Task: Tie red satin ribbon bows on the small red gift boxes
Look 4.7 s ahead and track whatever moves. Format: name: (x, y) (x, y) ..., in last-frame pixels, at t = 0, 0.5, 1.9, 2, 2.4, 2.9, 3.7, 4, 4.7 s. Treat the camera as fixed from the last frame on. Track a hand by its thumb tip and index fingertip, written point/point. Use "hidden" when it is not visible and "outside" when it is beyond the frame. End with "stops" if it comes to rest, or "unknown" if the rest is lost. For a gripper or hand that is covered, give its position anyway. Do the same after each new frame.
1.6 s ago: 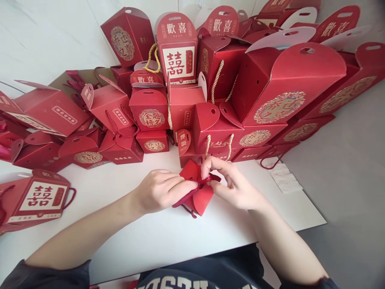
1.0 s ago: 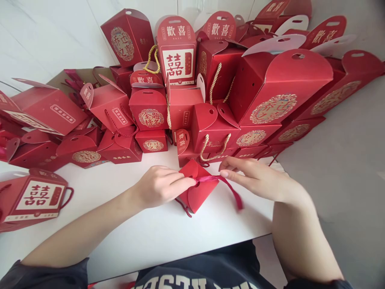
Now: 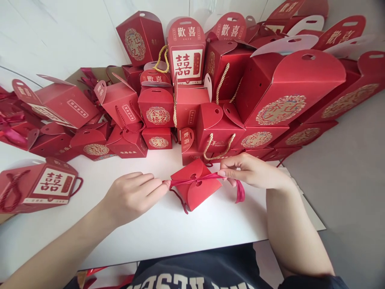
small red gift box with rounded flaps: (196, 185) (195, 185) (189, 183) (188, 183) (188, 183) (189, 182) (184, 188) stops
red satin ribbon: (197, 180) (196, 182) (189, 177) (189, 177) (188, 178) (190, 177) (190, 176) (190, 179) (178, 178)
left hand: (162, 183)/(163, 190) (167, 176)/(165, 193) (166, 157)/(166, 162) (166, 164)/(168, 157) (175, 178)/(176, 179) (177, 180)/(168, 189) (183, 177)/(185, 179) (185, 181)/(189, 171) (186, 184)/(190, 176)
right hand: (218, 173)/(230, 183) (212, 176)/(222, 180) (206, 174)/(214, 182) (205, 175)/(213, 183) (205, 176)/(213, 184) (206, 170)/(217, 179) (201, 173)/(211, 181) (210, 183)/(212, 186) (190, 179)/(176, 175)

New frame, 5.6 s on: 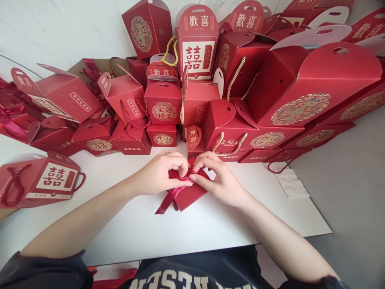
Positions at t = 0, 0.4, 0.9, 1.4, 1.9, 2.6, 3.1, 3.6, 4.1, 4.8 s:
small red gift box with rounded flaps: (189, 189) (189, 186) (187, 185) (187, 186) (188, 185) (186, 182) (186, 181) (187, 178) stops
red satin ribbon: (185, 180) (187, 178) (182, 179) (187, 177) (191, 178) (193, 182) (190, 176) (190, 172) (189, 173) (186, 174)
left hand: (192, 183)/(178, 180) (189, 181)/(176, 181) (189, 170)/(172, 171) (188, 180)/(180, 174) (183, 174)/(187, 179) (186, 175)/(181, 176) (182, 173)/(176, 177) (172, 173)/(167, 175) (169, 179)/(172, 194) (164, 167)/(180, 171)
right hand: (192, 176)/(193, 172) (191, 178)/(194, 176) (197, 181)/(194, 183) (197, 183)/(193, 182) (196, 180)/(195, 180) (193, 177)/(191, 176) (196, 176)/(195, 177) (207, 174)/(208, 174) (205, 166)/(204, 170) (201, 175)/(196, 174)

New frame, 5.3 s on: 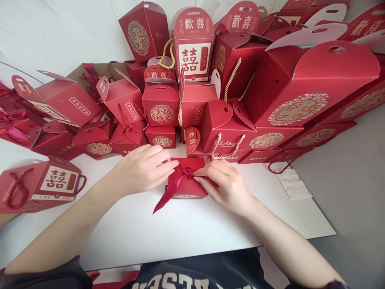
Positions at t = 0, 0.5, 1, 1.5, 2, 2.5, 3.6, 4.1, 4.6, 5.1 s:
red satin ribbon: (183, 174) (183, 176) (182, 179) (183, 179) (182, 179) (186, 177) (191, 181) (192, 182) (191, 180) (189, 181)
left hand: (169, 168)/(173, 166) (178, 168)/(167, 179) (182, 189)/(167, 184) (182, 188)/(165, 181) (181, 189)/(165, 180) (179, 175)/(170, 182) (184, 176)/(176, 172) (181, 178)/(177, 183) (187, 184)/(174, 187) (185, 183)/(177, 187)
right hand: (198, 178)/(197, 177) (200, 176)/(206, 187) (202, 183)/(210, 191) (193, 179)/(195, 183) (191, 182)/(201, 183) (197, 172)/(201, 179) (196, 178)/(197, 185) (196, 170)/(203, 183) (198, 169)/(206, 180) (196, 176)/(200, 185)

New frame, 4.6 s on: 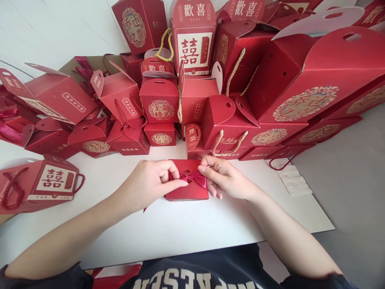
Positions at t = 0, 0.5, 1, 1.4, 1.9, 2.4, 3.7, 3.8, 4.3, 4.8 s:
red satin ribbon: (192, 178) (190, 179) (192, 178) (190, 180) (190, 180) (184, 180) (186, 175) stops
left hand: (187, 182)/(174, 185) (185, 181)/(177, 185) (188, 178)/(185, 177) (185, 179)/(183, 180) (184, 180)/(183, 181) (170, 173)/(155, 191) (184, 183)/(169, 179) (184, 182)/(166, 177) (173, 166)/(160, 173) (176, 171)/(167, 181)
right hand: (198, 167)/(207, 177) (197, 174)/(201, 183) (197, 173)/(201, 183) (198, 174)/(203, 182) (196, 177)/(207, 183) (197, 179)/(202, 186) (200, 170)/(208, 181) (200, 170)/(207, 181) (199, 168)/(204, 178) (203, 192)/(217, 203)

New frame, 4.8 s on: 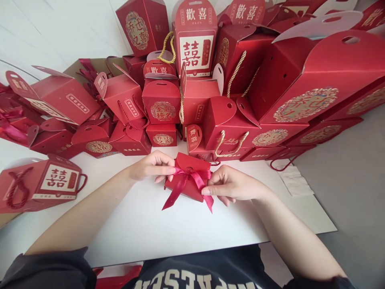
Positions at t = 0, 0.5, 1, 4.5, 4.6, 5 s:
small red gift box with rounded flaps: (188, 177) (188, 177) (187, 179) outside stops
red satin ribbon: (188, 173) (188, 175) (187, 177) outside stops
red gift box with double-happiness label: (42, 182) (42, 182) (42, 182) hidden (111, 209) (170, 162)
left hand: (178, 171)/(169, 181) (178, 168)/(167, 178) (182, 178)/(177, 176) unknown
right hand: (204, 192)/(218, 203) (207, 197)/(218, 206) (221, 202)/(224, 200) (202, 171)/(203, 177) (202, 172)/(202, 178) (202, 177)/(195, 167)

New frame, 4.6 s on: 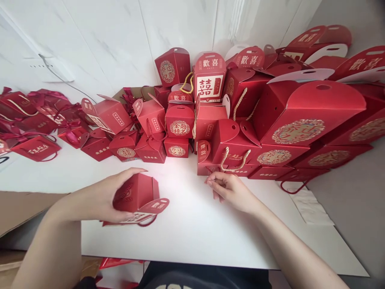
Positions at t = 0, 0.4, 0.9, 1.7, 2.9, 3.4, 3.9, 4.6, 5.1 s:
red gift box with double-happiness label: (134, 201) (182, 169) (185, 181) (176, 175) (175, 174) (175, 173) stops
red satin ribbon: hidden hidden hidden hidden hidden (92, 75) (156, 162) (211, 162) (212, 138)
left hand: (141, 205)/(151, 169) (172, 188)/(177, 159) (174, 197)/(187, 182) (174, 192)/(180, 161) unknown
right hand: (209, 181)/(209, 188) (208, 185)/(203, 176) (187, 222)/(186, 196) (193, 191)/(185, 171) (192, 197)/(185, 181) (194, 196)/(186, 182) (163, 173)/(162, 137) (250, 187)/(223, 144) (299, 156)/(286, 108)

